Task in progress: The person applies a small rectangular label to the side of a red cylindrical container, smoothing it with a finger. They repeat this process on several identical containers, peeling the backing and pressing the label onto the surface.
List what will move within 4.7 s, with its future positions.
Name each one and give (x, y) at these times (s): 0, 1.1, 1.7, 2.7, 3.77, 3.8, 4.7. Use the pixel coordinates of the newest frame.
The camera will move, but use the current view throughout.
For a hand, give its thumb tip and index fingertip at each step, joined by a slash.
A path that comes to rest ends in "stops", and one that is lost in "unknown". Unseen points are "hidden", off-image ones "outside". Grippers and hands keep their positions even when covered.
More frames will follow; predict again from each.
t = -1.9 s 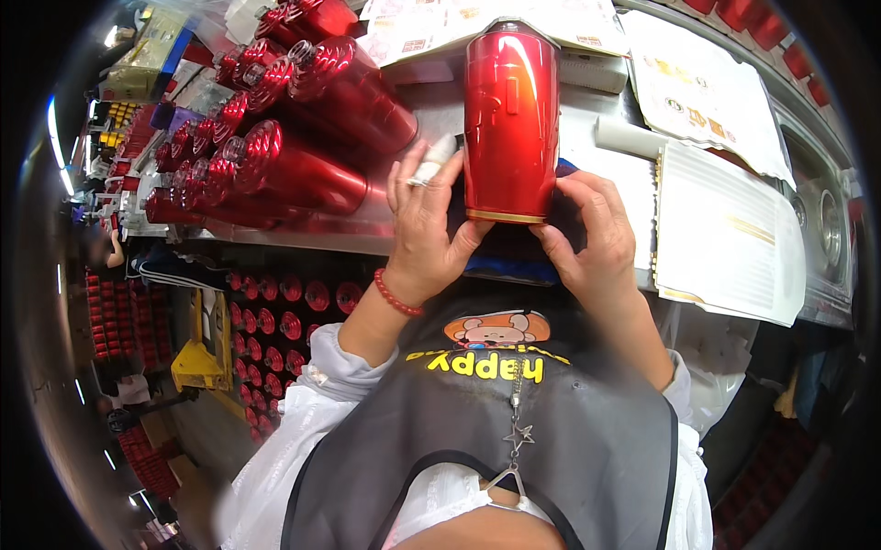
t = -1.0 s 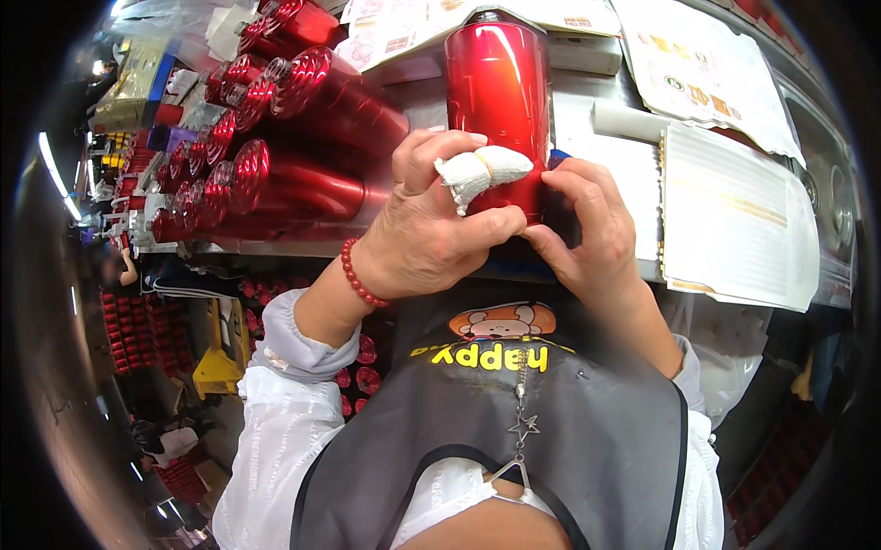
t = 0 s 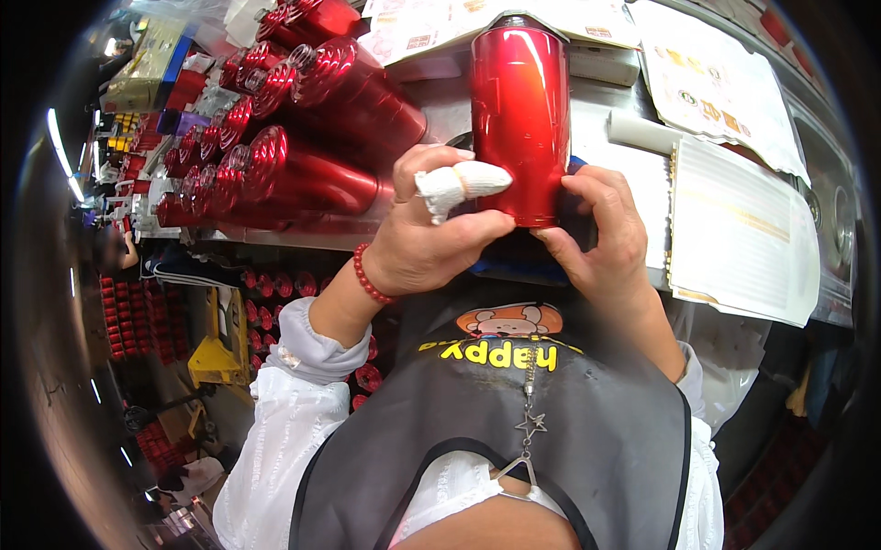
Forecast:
left hand: (486, 230)/(508, 226) (507, 223)/(472, 136) (485, 225)/(474, 135) (539, 230)/(540, 139) (534, 233)/(528, 136) (534, 234)/(527, 136) (539, 233)/(509, 132)
right hand: (541, 225)/(566, 177) (605, 216)/(616, 210) (592, 231)/(597, 216) (561, 224)/(582, 197) stops

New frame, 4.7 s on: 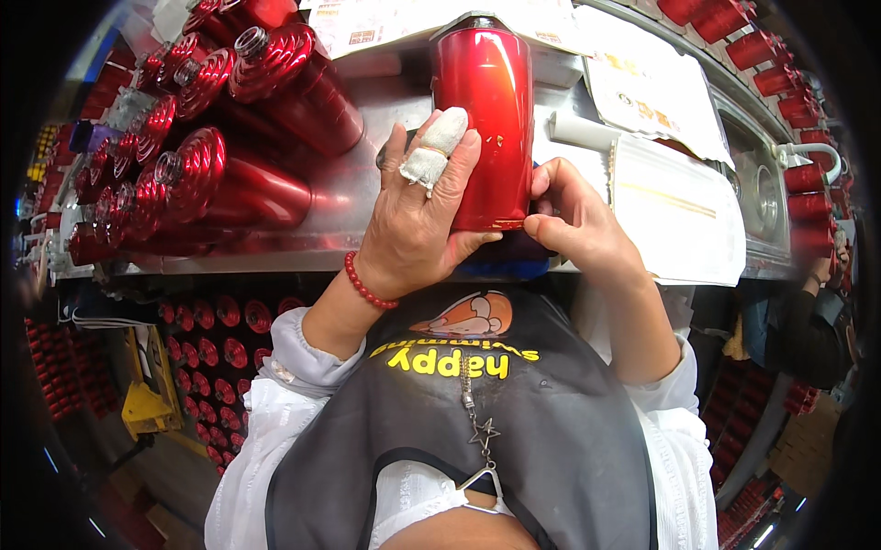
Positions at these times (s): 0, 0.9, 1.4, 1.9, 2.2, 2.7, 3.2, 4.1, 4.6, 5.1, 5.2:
left hand: (499, 234)/(478, 135) (501, 228)/(486, 135) (498, 228)/(457, 130) (488, 230)/(440, 132) (486, 231)/(436, 134) (499, 232)/(457, 131) (491, 233)/(441, 129) (487, 234)/(426, 130) (480, 231)/(423, 133) (473, 231)/(418, 133) unknown

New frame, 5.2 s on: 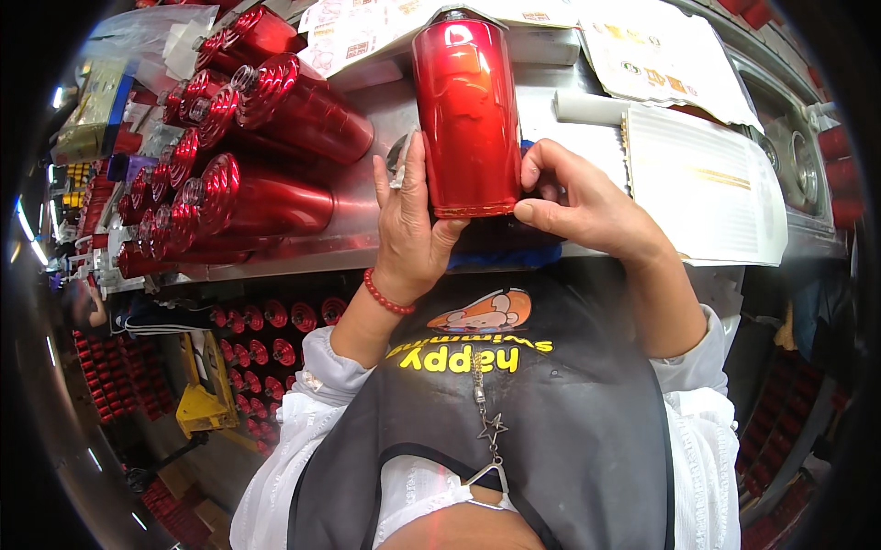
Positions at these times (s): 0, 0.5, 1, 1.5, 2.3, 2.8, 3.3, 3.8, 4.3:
right hand: (514, 218)/(530, 190) (511, 218)/(532, 188) (521, 213)/(544, 196) (511, 211)/(544, 201) (519, 220)/(550, 207) (523, 215)/(557, 206) (521, 218)/(557, 211) (523, 220)/(561, 218) (524, 219)/(563, 222)

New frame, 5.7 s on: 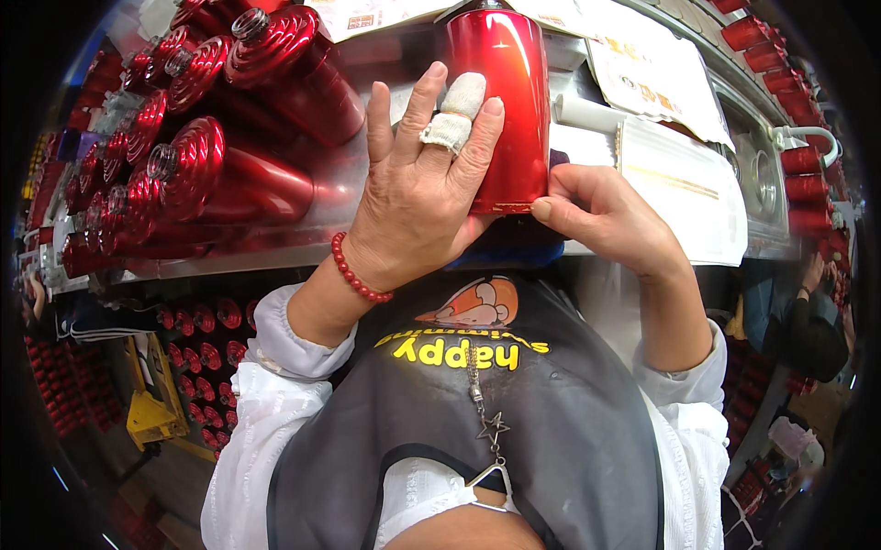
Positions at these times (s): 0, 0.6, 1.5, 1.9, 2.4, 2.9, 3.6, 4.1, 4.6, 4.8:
left hand: (484, 200)/(499, 107) (501, 200)/(524, 110) (517, 196)/(533, 109) (517, 191)/(533, 106) (518, 193)/(534, 107) (517, 193)/(534, 108) (515, 189)/(530, 112) (510, 202)/(508, 90) (511, 207)/(510, 99) (514, 210)/(506, 100)
right hand: (529, 207)/(563, 224) (526, 209)/(557, 229) (533, 207)/(551, 230) (528, 212)/(544, 228) (533, 206)/(554, 235) (527, 210)/(544, 233) (528, 210)/(551, 228) (519, 203)/(539, 194) (542, 209)/(561, 201) (542, 210)/(559, 201)

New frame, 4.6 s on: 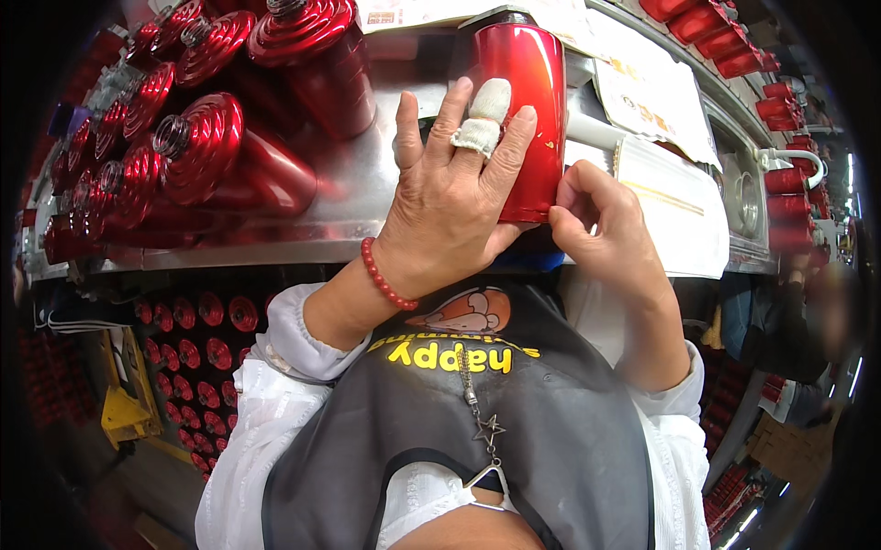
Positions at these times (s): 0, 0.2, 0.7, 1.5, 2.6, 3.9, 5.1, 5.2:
left hand: (519, 214)/(534, 111) (521, 217)/(529, 111) (502, 226)/(478, 161) (458, 246)/(482, 214) (462, 254)/(476, 214) (469, 207)/(460, 198) (489, 226)/(523, 222) (482, 226)/(516, 217)
right hand: (549, 217)/(568, 210) (550, 218)/(566, 211) (528, 213)/(558, 148) (512, 215)/(550, 144) (510, 214)/(548, 144) (509, 214)/(547, 142) (514, 217)/(554, 153) (512, 219)/(553, 153)

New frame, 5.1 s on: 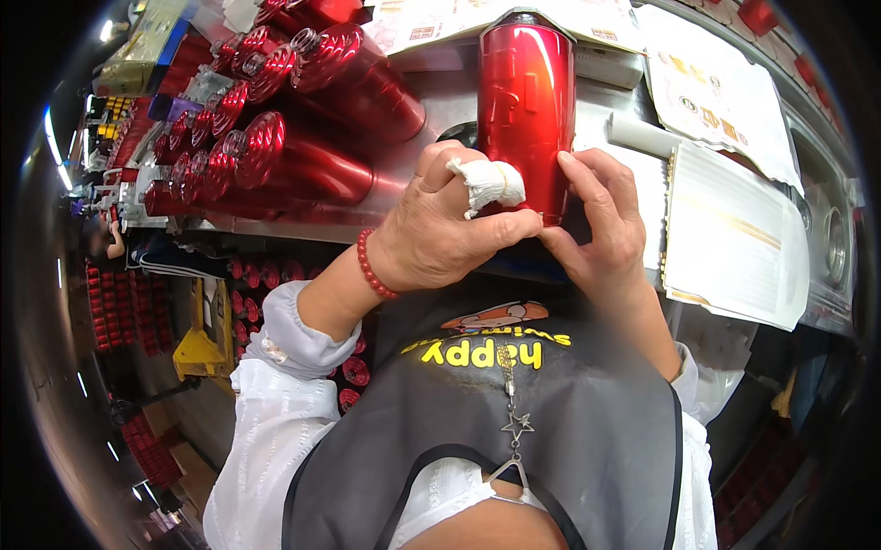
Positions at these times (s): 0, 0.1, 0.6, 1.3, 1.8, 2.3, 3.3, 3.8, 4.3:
left hand: (502, 228)/(529, 226) (494, 227)/(521, 220) (498, 232)/(530, 222) (470, 233)/(500, 216) (464, 230)/(489, 215) (473, 237)/(499, 219) (473, 227)/(487, 209) (500, 225)/(516, 213) (499, 229)/(522, 217)

